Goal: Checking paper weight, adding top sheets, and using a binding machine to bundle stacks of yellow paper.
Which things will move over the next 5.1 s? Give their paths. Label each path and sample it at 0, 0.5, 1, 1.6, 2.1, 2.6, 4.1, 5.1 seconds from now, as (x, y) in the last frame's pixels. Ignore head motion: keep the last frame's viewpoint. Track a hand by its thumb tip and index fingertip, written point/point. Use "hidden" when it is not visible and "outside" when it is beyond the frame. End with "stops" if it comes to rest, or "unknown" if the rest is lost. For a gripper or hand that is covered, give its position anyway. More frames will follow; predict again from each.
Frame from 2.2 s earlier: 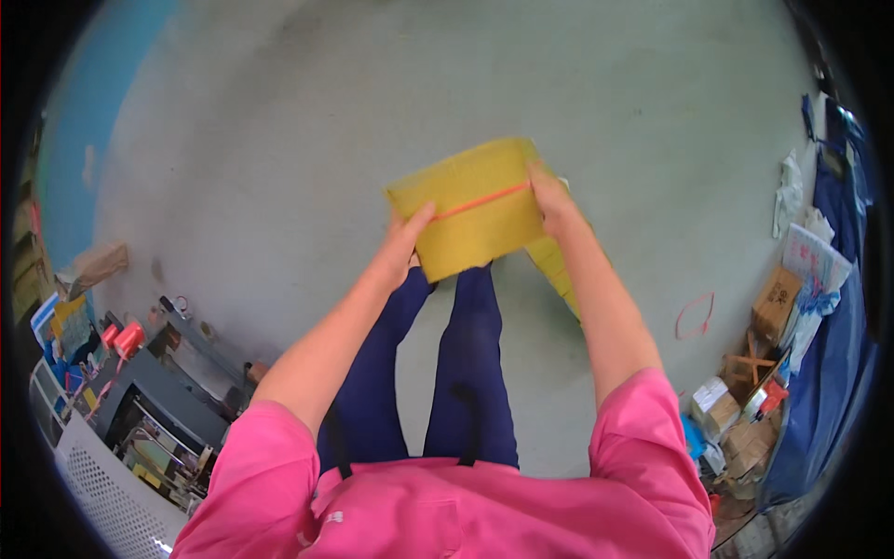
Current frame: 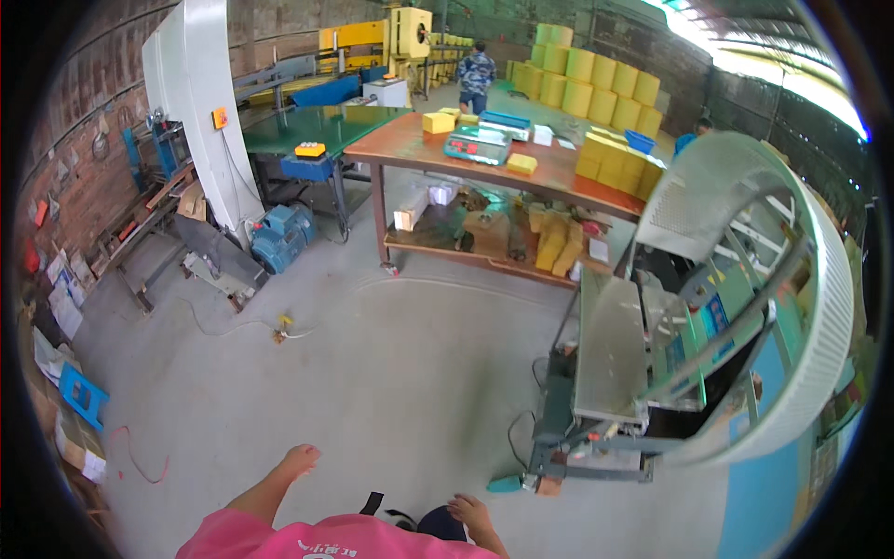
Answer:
white paper sheet: hidden hidden (494, 129) (496, 128) (504, 122) (517, 129) (582, 115) (595, 137)
white paper sheet: hidden hidden hidden (493, 137) (506, 137) (519, 152) (583, 197) (580, 187)
left hand: (317, 453)/(316, 455) (335, 397)/(332, 408) (466, 190)/(464, 182) (490, 144)/(489, 143) (494, 141)/(497, 137) (510, 143)/(507, 138) (577, 117)/(581, 121) (586, 135)/(586, 140)
right hand: (458, 500)/(452, 497) (494, 353)/(490, 358) (469, 253)/(464, 257) (511, 185)/(506, 187) (510, 147)/(508, 148) (523, 155)/(523, 155) (592, 200)/(595, 197) (589, 194)/(590, 190)

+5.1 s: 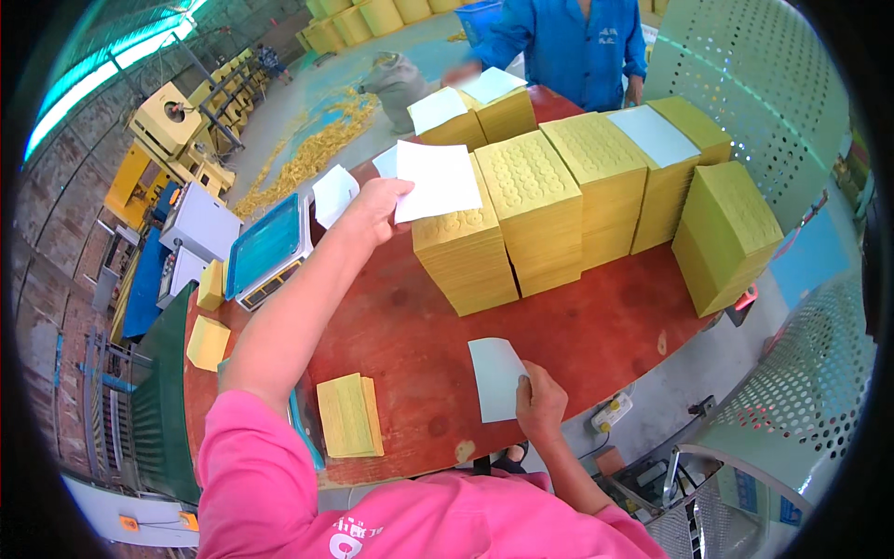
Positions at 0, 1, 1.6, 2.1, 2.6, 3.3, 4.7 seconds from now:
thick stack of yellow paper: (461, 245) (461, 245) (461, 245) (461, 245) (461, 253) (447, 459) outside
white paper sheet: (437, 180) (446, 196) (444, 196) (445, 197) (448, 204) (418, 473) hidden
white paper sheet: (497, 379) (496, 380) (495, 379) (495, 380) (494, 380) (501, 466) outside
left hand: (411, 182)/(420, 184) (415, 196)/(411, 212) (415, 194)/(407, 211) (419, 194)/(405, 208) (453, 170)/(447, 179) (454, 433)/(474, 410) (645, 555)/(647, 547)
right hand: (526, 378)/(524, 366) (526, 379)/(524, 368) (526, 379)/(524, 369) (526, 380)/(524, 370) (525, 379)/(522, 371) (482, 484)/(478, 464) outside

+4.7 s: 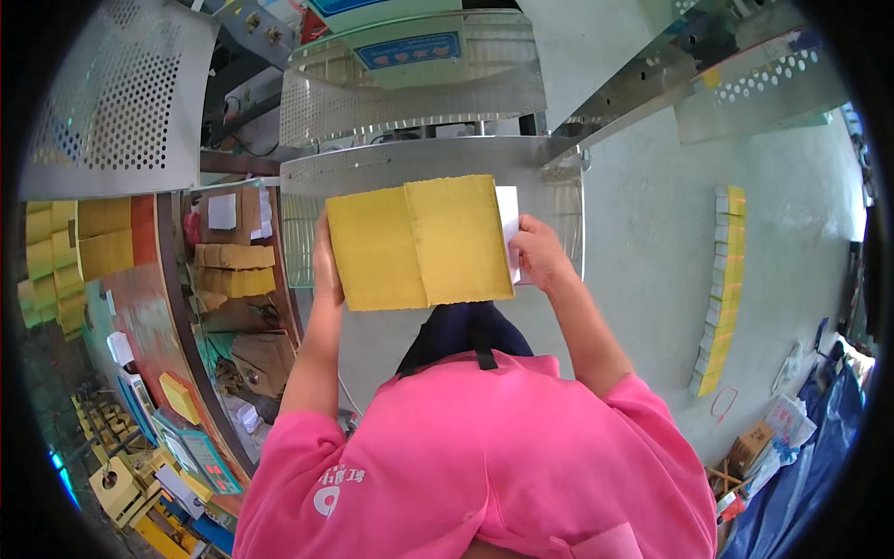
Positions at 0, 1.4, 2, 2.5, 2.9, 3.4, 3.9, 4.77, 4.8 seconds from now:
thick stack of yellow paper: (419, 245) (418, 220) (493, 153) (465, 151) (487, 152) (470, 155) (462, 168) (447, 207) (448, 205)
white paper sheet: hidden (322, 189) (400, 167) hidden hidden hidden hidden hidden hidden
white paper sheet: (508, 224) (500, 169) hidden hidden hidden hidden hidden hidden hidden
left hand: (322, 220)/(344, 209) (348, 244)/(355, 224) (452, 214)/(439, 174) (433, 217)/(402, 163) (442, 213)/(422, 167) (419, 211)/(406, 176) (399, 198)/(399, 176) (357, 198)/(388, 188) (356, 199)/(388, 188)
right hand: (509, 244)/(494, 228) (506, 216)/(494, 194) (605, 200)/(614, 174) (458, 149)/(476, 77) (405, 165)/(399, 104) (530, 194)/(543, 146) (526, 183)/(547, 189) (536, 188)/(522, 168) (536, 190)/(522, 166)

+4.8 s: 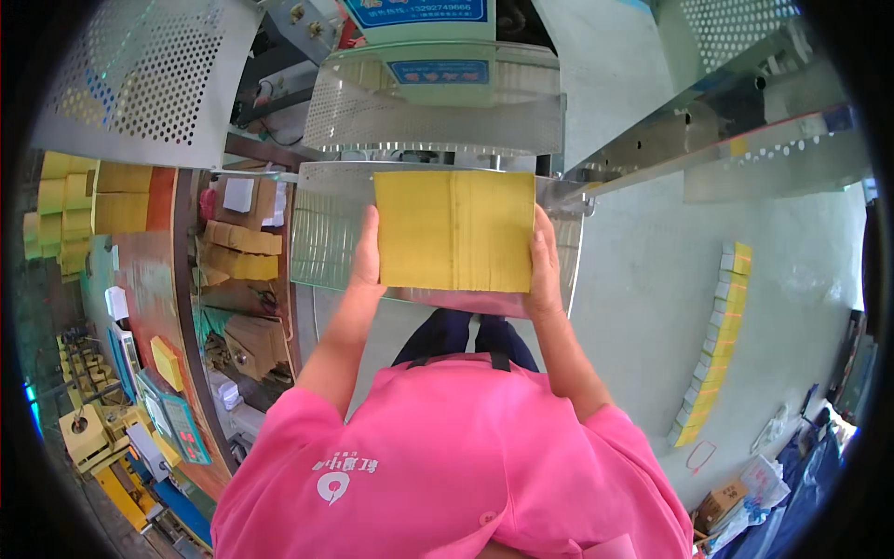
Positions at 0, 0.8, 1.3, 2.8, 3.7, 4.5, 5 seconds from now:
thick stack of yellow paper: (455, 231) (460, 151) (465, 151) (432, 223) (442, 231) (681, 401) (765, 315)
white paper sheet: hidden hidden hidden hidden hidden (695, 338) (760, 262)
left hand: (370, 211)/(402, 205) (399, 147)/(408, 125) (408, 152)/(415, 135) (375, 222)/(377, 213) (382, 195)/(398, 198) (694, 345)/(685, 350) (763, 280)/(749, 277)
right hand: (539, 231)/(531, 206) (545, 156)/(538, 136) (541, 157)/(535, 136) (499, 235)/(501, 228) (509, 241)/(506, 236) (673, 406)/(671, 394) (752, 331)/(747, 320)

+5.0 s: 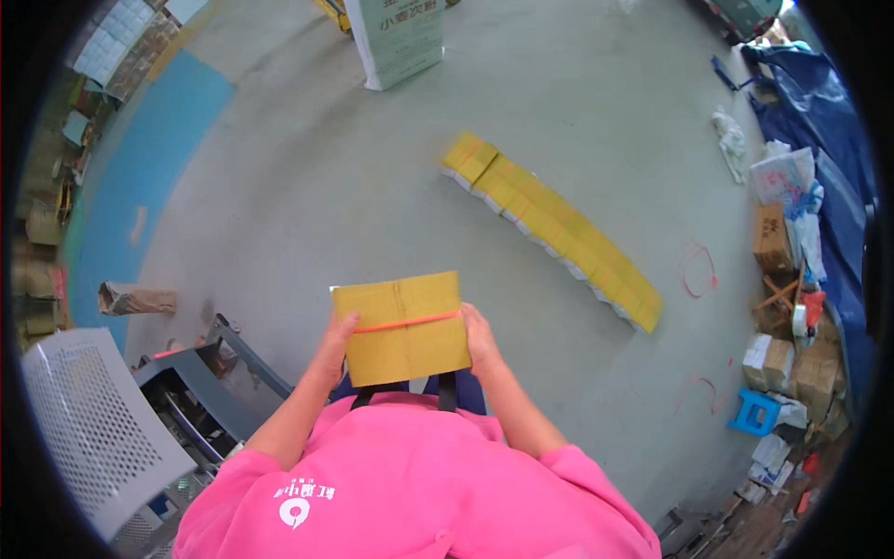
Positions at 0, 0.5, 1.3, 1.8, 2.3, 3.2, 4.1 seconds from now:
thick stack of yellow paper: (402, 327) (429, 159) (437, 137) (414, 137) hidden hidden hidden
left hand: (347, 309)/(360, 302) (399, 174)/(395, 185) (427, 150)/(426, 159) (361, 253)/(352, 268) (547, 380)/(552, 380) (494, 520)/(499, 511) outside
right hand: (463, 305)/(446, 302) (467, 157)/(457, 166) (450, 124)/(453, 131) (466, 167)/(466, 169) (449, 234)/(444, 240) (378, 506)/(388, 503) outside

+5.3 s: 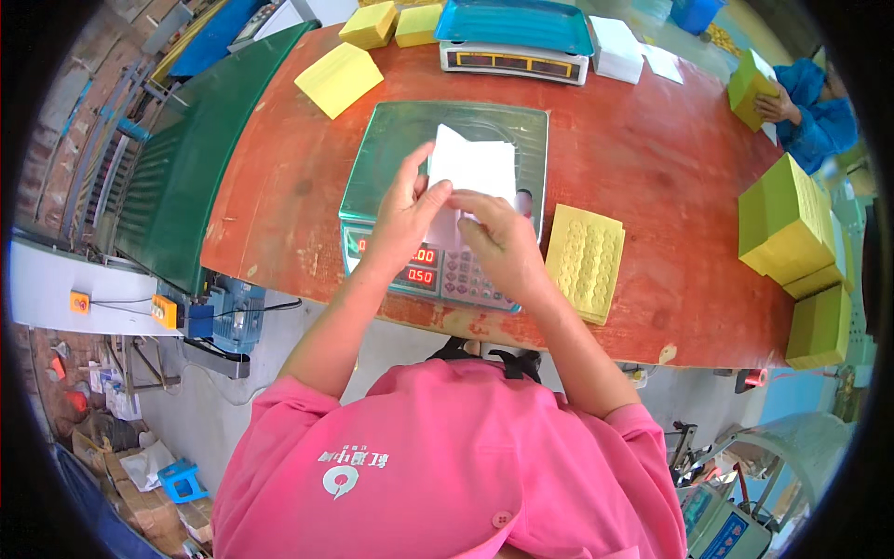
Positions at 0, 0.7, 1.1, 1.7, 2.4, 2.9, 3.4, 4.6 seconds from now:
white paper sheet: (454, 175) (490, 188) (483, 177) (451, 185) (451, 188) (443, 195) (436, 178) (801, 190)
white paper sheet: (482, 168) (482, 168) (494, 210) (476, 183) (481, 187) (476, 188) (487, 180) (737, 301)
left hand: (438, 184)/(433, 156) (483, 247)/(482, 210) (472, 223)/(470, 207) (474, 179)/(463, 179) (471, 178)/(466, 180) (457, 187)/(459, 192) (424, 184)/(441, 169) (785, 165)/(779, 151)
right hand: (469, 218)/(458, 197) (517, 267)/(517, 245) (514, 260)/(514, 237) (488, 186)/(489, 175) (488, 193)/(483, 183) (502, 185)/(509, 164) (505, 179)/(512, 184) (737, 312)/(739, 314)

